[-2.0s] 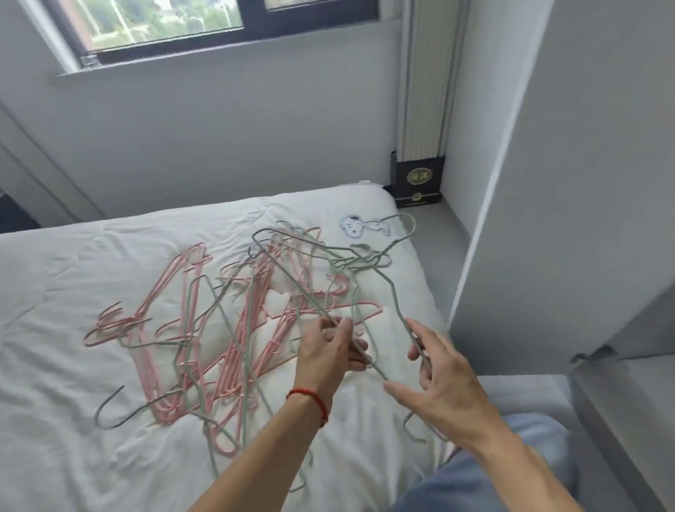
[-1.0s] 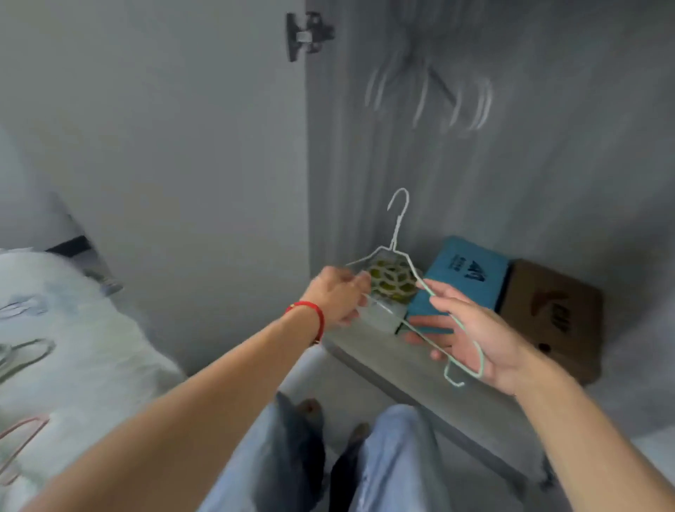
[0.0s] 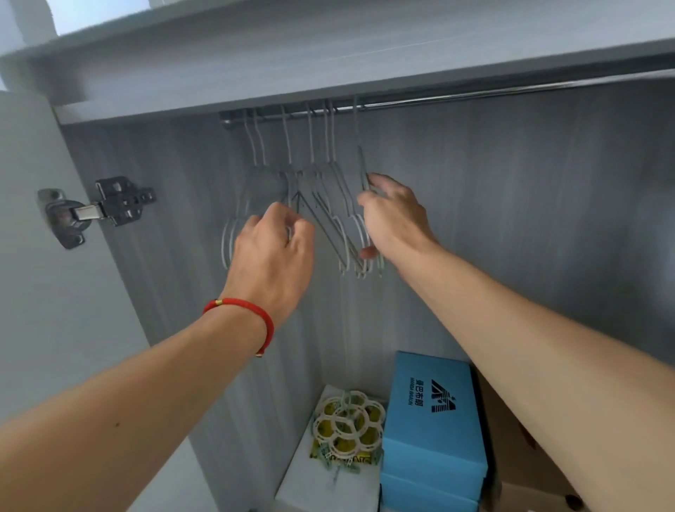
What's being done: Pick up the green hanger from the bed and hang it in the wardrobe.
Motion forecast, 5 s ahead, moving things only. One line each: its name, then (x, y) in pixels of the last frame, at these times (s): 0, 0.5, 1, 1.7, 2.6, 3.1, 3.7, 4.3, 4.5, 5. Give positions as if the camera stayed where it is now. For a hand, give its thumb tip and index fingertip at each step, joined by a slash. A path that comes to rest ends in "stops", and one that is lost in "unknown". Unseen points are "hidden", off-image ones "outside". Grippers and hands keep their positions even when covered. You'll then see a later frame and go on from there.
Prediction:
green wire hanger: (367, 206) (342, 220) stops
green wire hanger: hidden hidden hidden hidden hidden hidden outside (410, 222) (401, 197) (387, 215)
left hand: (297, 217)/(308, 229) (246, 267)/(249, 276) unknown
right hand: (369, 192)/(367, 169) (386, 217)/(376, 223) outside unknown

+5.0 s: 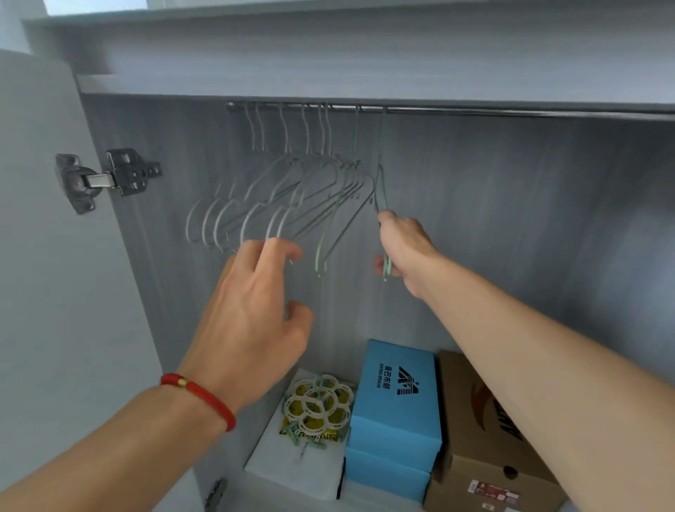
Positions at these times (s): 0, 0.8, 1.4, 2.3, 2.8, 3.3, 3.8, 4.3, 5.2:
green wire hanger: (383, 211) hidden hidden hidden hidden (520, 392) stops
green wire hanger: hidden hidden hidden hidden hidden outside (564, 463) (464, 216) (447, 230)
right hand: (385, 212)/(384, 231) outside unknown

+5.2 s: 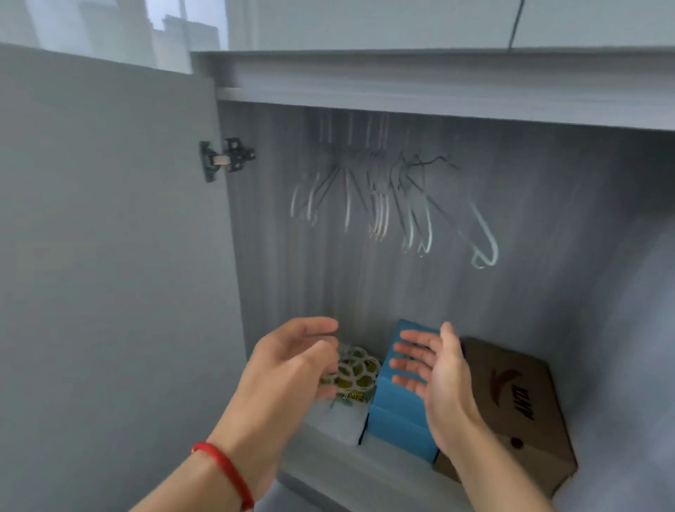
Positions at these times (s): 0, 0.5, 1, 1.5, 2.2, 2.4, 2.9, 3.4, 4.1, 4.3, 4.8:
green wire hanger: hidden hidden hidden hidden hidden hidden hidden hidden (428, 456) (498, 365) (505, 214)
left hand: (326, 355)/(343, 333) outside unknown
right hand: (443, 327)/(399, 340) outside unknown

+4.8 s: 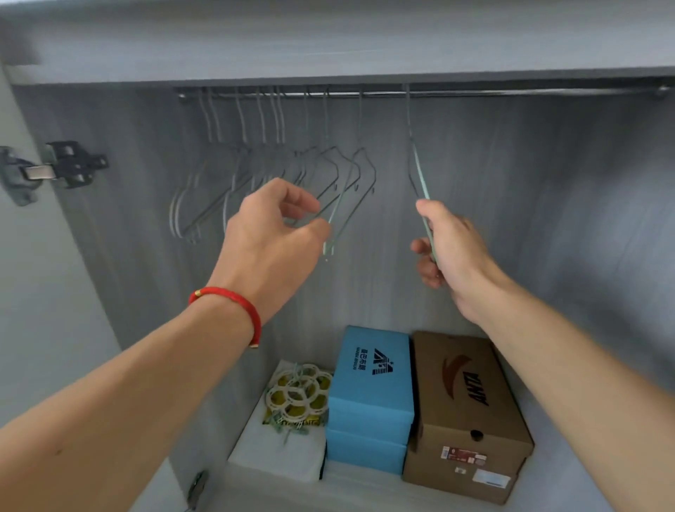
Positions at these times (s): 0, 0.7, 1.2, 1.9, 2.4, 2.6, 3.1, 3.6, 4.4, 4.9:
green wire hanger: (420, 195) (386, 201) stops
green wire hanger: hidden hidden hidden hidden hidden hidden hidden hidden (504, 321) (435, 193)
left hand: (317, 220)/(321, 202) (273, 281)/(277, 257) outside unknown
right hand: (421, 199)/(417, 218) (402, 226)/(391, 248) outside unknown

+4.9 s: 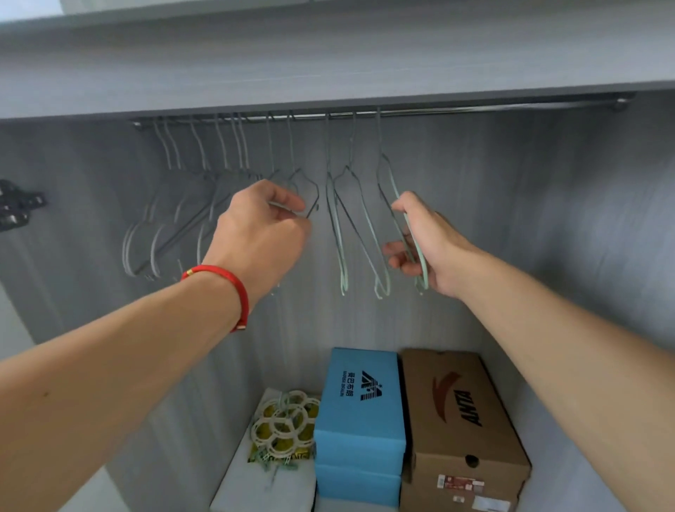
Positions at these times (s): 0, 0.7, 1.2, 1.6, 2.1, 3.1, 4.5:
green wire hanger: (403, 216) (389, 234) stops
left hand: (294, 223)/(307, 205) (243, 305)/(255, 276) outside unknown
right hand: (395, 200)/(390, 222) (407, 266)/(388, 285) outside unknown

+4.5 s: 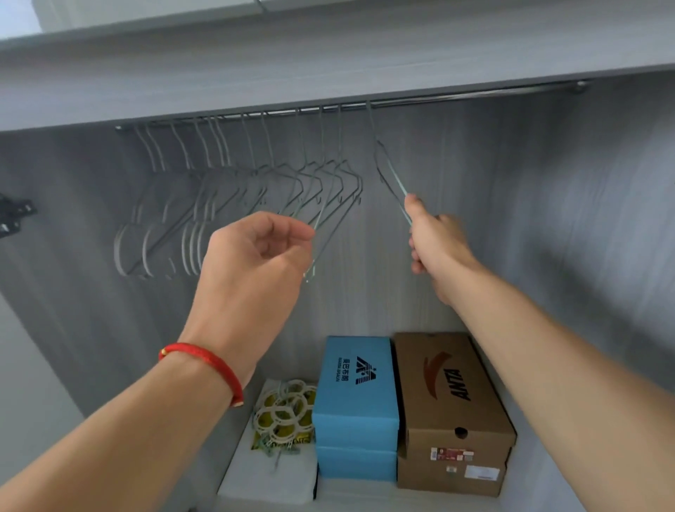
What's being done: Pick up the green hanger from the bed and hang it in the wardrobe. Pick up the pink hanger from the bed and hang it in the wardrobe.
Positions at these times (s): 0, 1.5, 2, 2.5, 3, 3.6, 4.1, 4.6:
green wire hanger: (392, 185) hidden hidden hidden hidden (394, 237) stops
pink wire hanger: hidden hidden hidden hidden hidden (469, 498) (460, 249) (397, 191)

